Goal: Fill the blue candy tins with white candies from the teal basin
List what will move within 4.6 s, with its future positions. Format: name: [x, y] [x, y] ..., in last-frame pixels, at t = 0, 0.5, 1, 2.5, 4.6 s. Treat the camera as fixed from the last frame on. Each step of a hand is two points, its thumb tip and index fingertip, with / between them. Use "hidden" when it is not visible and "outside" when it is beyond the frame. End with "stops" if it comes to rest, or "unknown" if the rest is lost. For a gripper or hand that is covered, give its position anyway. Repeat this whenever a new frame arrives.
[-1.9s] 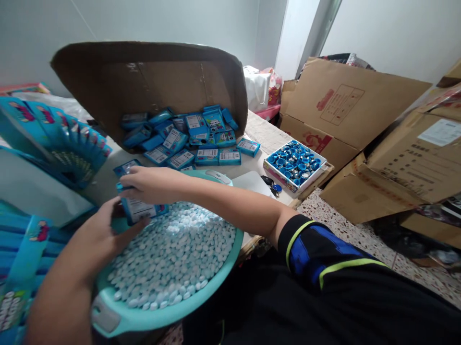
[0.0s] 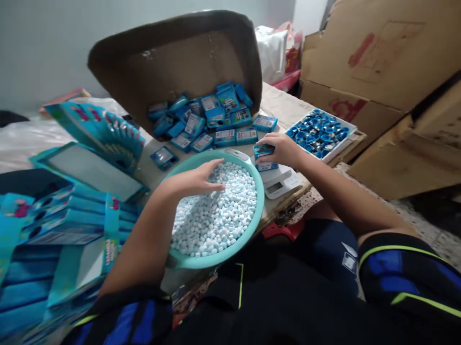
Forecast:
blue candy tin: [266, 157] [269, 156] [271, 155] [211, 165] [220, 162]
left hand: [225, 188]/[221, 160] [228, 192]/[229, 175] [219, 185]/[221, 178] [206, 138]/[220, 157] unknown
right hand: [255, 163]/[253, 148] [275, 159]/[280, 142] [327, 185]/[332, 172] [217, 168]/[199, 163] [218, 170]/[210, 157]

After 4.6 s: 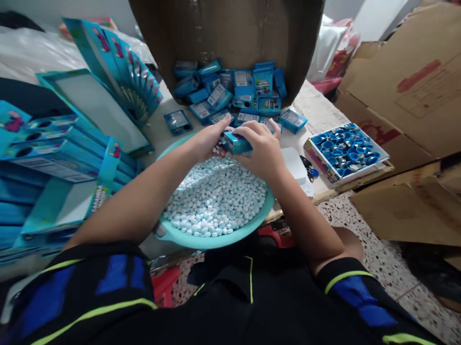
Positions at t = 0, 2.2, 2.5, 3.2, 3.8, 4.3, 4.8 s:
blue candy tin: [237, 143] [304, 151] [304, 151] [272, 158] [292, 148] [294, 154] [297, 153]
right hand: [234, 150]/[230, 133] [331, 165]/[323, 167] [324, 166]/[322, 165] [283, 168]/[274, 150] [290, 163]/[303, 139] [294, 163]/[319, 144] [336, 175]/[340, 166]

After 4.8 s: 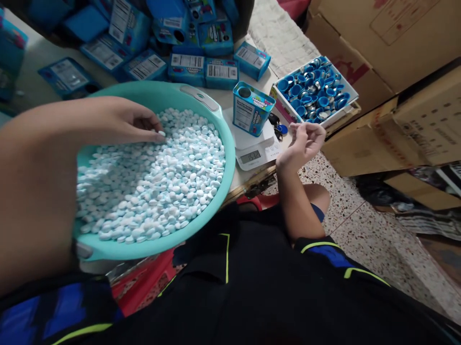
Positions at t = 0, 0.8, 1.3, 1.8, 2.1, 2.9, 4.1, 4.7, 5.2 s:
handful of white candies: hidden [163, 128] [162, 125] [220, 76] hidden hidden hidden hidden hidden
left hand: [174, 145]/[159, 139] [176, 136]/[161, 130] [167, 131]/[161, 127] [219, 83]/[215, 83] [242, 95]/[239, 95] [226, 83]/[220, 86] [154, 153]/[159, 143] [163, 148]/[159, 148] [165, 150]/[170, 147]
right hand: [301, 132]/[304, 121] [313, 137]/[312, 134] [308, 132]/[308, 135] [301, 129]/[302, 131] [300, 128]/[300, 130] [298, 130]/[296, 131] [264, 140]/[284, 116] [299, 138]/[312, 124] [286, 139]/[303, 122]

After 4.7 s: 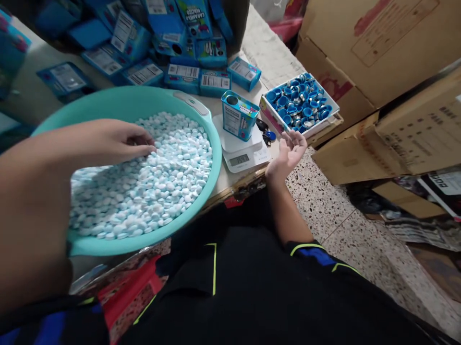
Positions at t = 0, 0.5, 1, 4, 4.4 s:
blue candy tin: [65, 80] [65, 80] [65, 80] hidden outside
left hand: [153, 150]/[150, 151] [155, 152]/[161, 150] [157, 137]/[162, 120] [70, 43]/[60, 38] outside
right hand: [285, 146]/[296, 133] [272, 146]/[287, 131] [229, 123]/[232, 110] [120, 205]/[116, 191] [121, 190]/[131, 180]

